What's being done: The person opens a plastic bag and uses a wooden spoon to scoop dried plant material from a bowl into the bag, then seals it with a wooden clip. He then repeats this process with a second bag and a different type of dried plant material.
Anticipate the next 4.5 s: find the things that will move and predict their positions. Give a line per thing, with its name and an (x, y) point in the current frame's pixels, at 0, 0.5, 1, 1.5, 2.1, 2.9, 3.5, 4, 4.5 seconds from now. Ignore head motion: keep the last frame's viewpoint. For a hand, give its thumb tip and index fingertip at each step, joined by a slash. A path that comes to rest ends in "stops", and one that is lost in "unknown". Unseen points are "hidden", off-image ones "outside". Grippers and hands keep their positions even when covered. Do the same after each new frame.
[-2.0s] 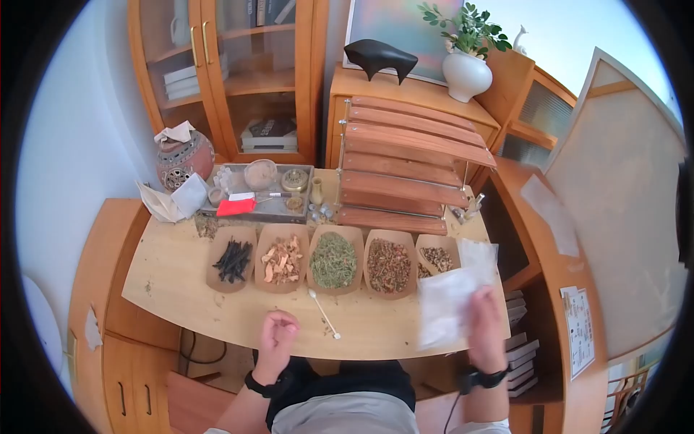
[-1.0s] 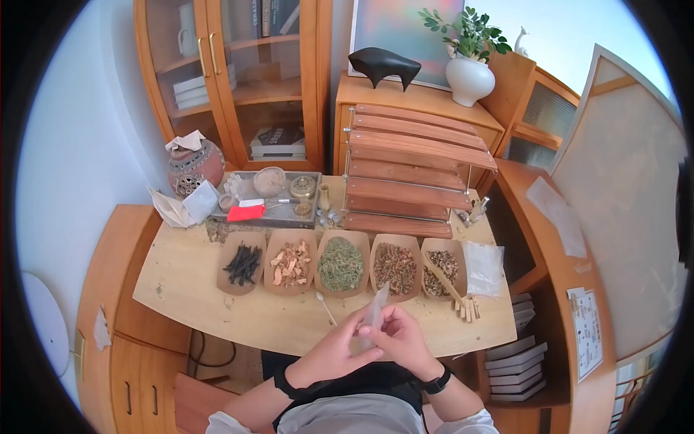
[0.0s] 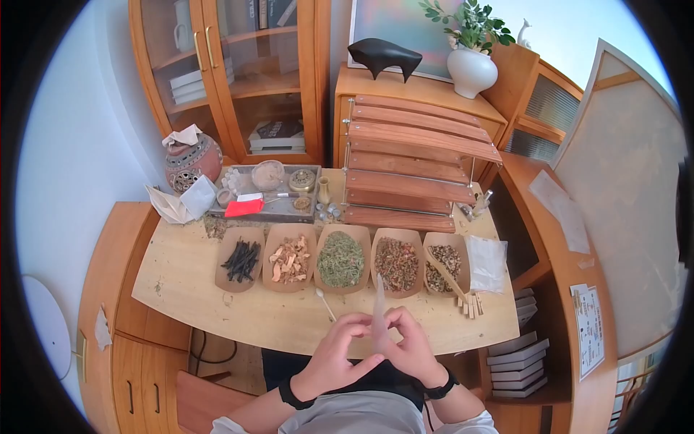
translucent white sachet bag: (380, 314) (372, 318) (374, 327) (375, 342) (368, 348) (378, 359) (380, 355) (327, 302) (281, 294)
left hand: (379, 352)/(369, 338) (372, 349)/(365, 346) (375, 363)/(366, 360) (354, 347)/(343, 304) (353, 351)/(355, 330) (374, 378)/(380, 336) (380, 375)/(383, 330) (334, 325)/(317, 285) (296, 315)/(268, 280)
right hand: (378, 334)/(383, 327) (374, 333)/(373, 311) (382, 333)/(376, 318) (381, 349)/(377, 327) (379, 348)/(365, 331) (388, 351)/(373, 332) (391, 343)/(379, 324) (431, 303)/(431, 286) (458, 284)/(465, 284)

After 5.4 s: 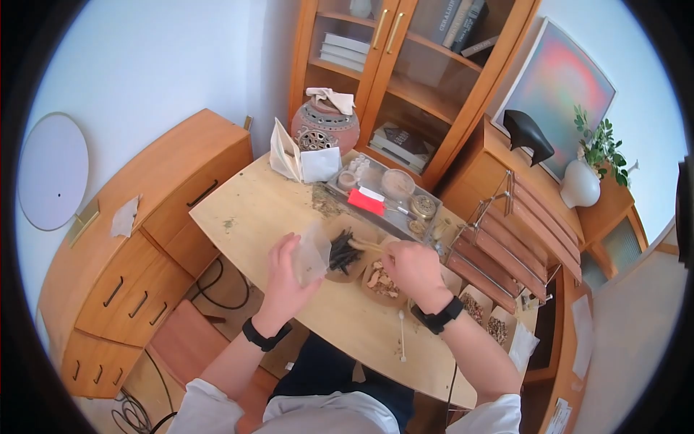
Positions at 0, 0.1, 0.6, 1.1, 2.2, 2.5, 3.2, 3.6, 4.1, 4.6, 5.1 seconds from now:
translucent white sachet bag: (311, 254) (307, 254) (309, 255) (304, 255) (307, 254) (307, 254) (307, 254) (308, 253) (320, 246) (326, 253) (288, 244)
bamboo tongs: (377, 248) (374, 248) (369, 249) (356, 245) (361, 247) (361, 246) (357, 243) (370, 239) (366, 244) (361, 263) (366, 243)
right hand: (386, 256)/(391, 254) (382, 254)/(387, 255) (371, 251)/(375, 256) (356, 246)/(369, 252) (366, 247)/(372, 251) (360, 247)/(369, 251) (355, 246)/(367, 246) (375, 244)/(378, 248) (383, 257)/(382, 259) (376, 275)/(377, 274) (379, 254)/(382, 254)

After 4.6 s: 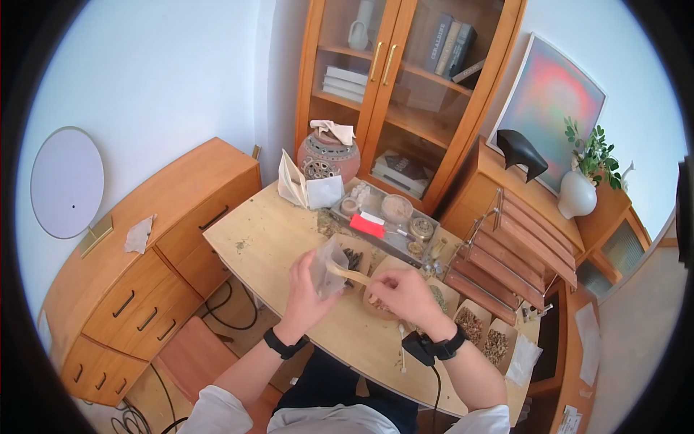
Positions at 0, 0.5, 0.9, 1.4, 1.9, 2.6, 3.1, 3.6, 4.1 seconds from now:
translucent white sachet bag: (329, 269) (295, 262) (298, 267) (299, 266) (301, 267) (307, 266) (318, 264) (329, 271) (332, 274)
bamboo tongs: (360, 278) (365, 260) (352, 261) (349, 257) (372, 258) (371, 267) (361, 259) (359, 286) (367, 280)
left hand: (337, 291)/(313, 251) (307, 280)/(279, 248) (309, 283)/(283, 249) (310, 285)/(284, 250) (310, 287)/(285, 251) (317, 288)/(292, 251) (327, 285)/(303, 248) (334, 292)/(311, 250) (338, 297)/(319, 252)
right hand: (372, 287)/(374, 287) (376, 269)/(379, 269) (355, 261)/(359, 267) (351, 257)/(359, 261) (376, 257)/(385, 264) (374, 267)/(376, 273) (374, 270)/(374, 273) (369, 290)/(372, 289) (379, 284)/(381, 284)

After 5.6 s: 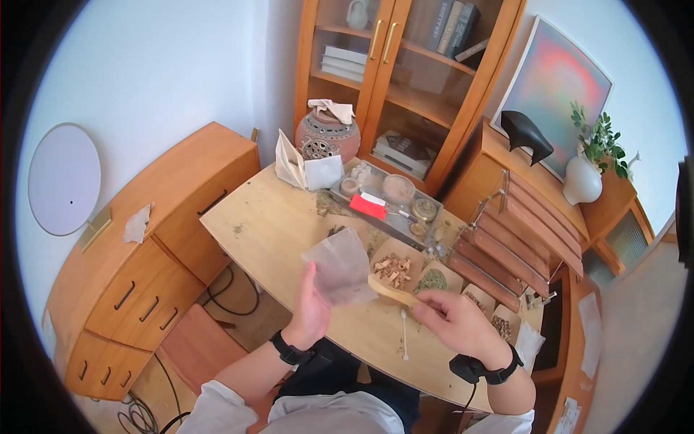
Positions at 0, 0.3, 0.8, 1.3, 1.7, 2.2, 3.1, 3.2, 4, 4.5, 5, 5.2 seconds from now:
translucent white sachet bag: (340, 267) (344, 274) (367, 292) (381, 308) (378, 302) (373, 287) (380, 303) (382, 304) (383, 307) (380, 303) (384, 304) (378, 301)
bamboo tongs: (401, 296) (410, 293) (406, 310) (406, 323) (405, 318) (399, 305) (405, 314) stops
left hand: (311, 263)/(333, 255) (312, 264)/(336, 255) (339, 273)/(356, 268) (359, 285)/(369, 280) (352, 277)/(365, 275) (347, 271)/(366, 268) (348, 278)/(368, 285) (349, 277)/(369, 286) (351, 279)/(371, 285) stops
right hand: (419, 310)/(419, 306) (430, 312)/(427, 303) (427, 324)/(422, 313) (420, 327)/(421, 327) (419, 323)/(418, 318) (414, 313)/(413, 306) (416, 319)/(419, 314) (414, 320)/(418, 315) (419, 321)/(419, 319) (424, 317)/(422, 315) (409, 322)/(408, 317) (418, 319)/(418, 315)

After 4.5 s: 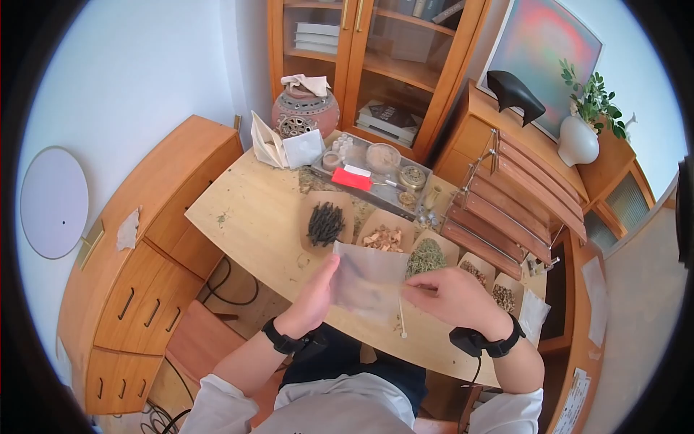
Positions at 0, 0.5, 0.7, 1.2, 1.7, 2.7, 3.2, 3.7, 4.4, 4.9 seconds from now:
translucent white sachet bag: (368, 281) (372, 281) (366, 279) (300, 244) (275, 239) (294, 236) (305, 240) (316, 244) (276, 235) (277, 236)
bamboo tongs: (394, 285) (394, 292) (390, 289) (386, 246) (352, 221) (345, 233) (350, 250) (352, 257) (349, 220) (344, 220)
left hand: (333, 257)/(355, 257) (337, 259)/(361, 261) (332, 257)/(358, 257) (273, 243)/(296, 232) (251, 238)/(272, 225) (270, 232)/(293, 221) (279, 236)/(302, 225) (287, 237)/(310, 228) (255, 236)/(274, 224) (255, 237)/(274, 224)
right hand: (413, 294)/(413, 292) (399, 300)/(399, 294) (408, 297)/(409, 292) (400, 258)/(402, 252) (352, 224)/(361, 228) (362, 242)/(364, 241) (364, 257)/(366, 254) (369, 264)/(372, 263) (352, 222)/(360, 224) (343, 220)/(349, 222)

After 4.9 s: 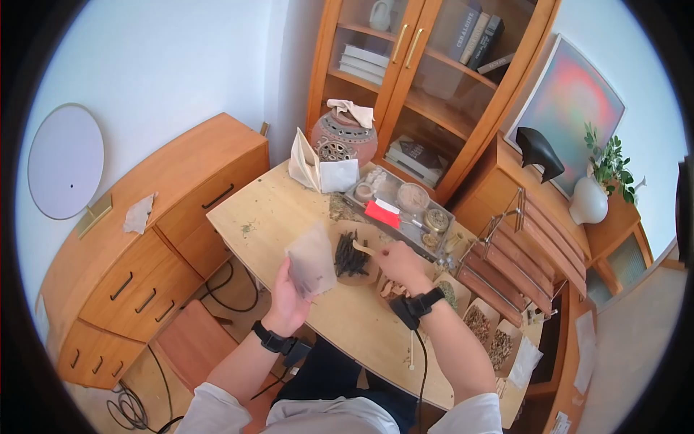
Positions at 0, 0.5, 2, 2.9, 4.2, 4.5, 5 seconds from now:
translucent white sachet bag: (311, 260) (324, 260) (349, 275) (364, 284) (309, 260) stops
bamboo tongs: (375, 254) (385, 255) (406, 294) (399, 300) (369, 246) (369, 246) (372, 252)
left hand: (289, 258)/(309, 248) (300, 257)/(321, 248) (327, 264)/(347, 259) (340, 270)/(356, 266) (287, 256)/(306, 247) unknown
right hand: (376, 255)/(379, 257) (400, 269)/(398, 265) (421, 309)/(422, 296) (414, 310)/(413, 302) (372, 249)/(375, 249) (373, 249)/(377, 251) (379, 254)/(384, 257)

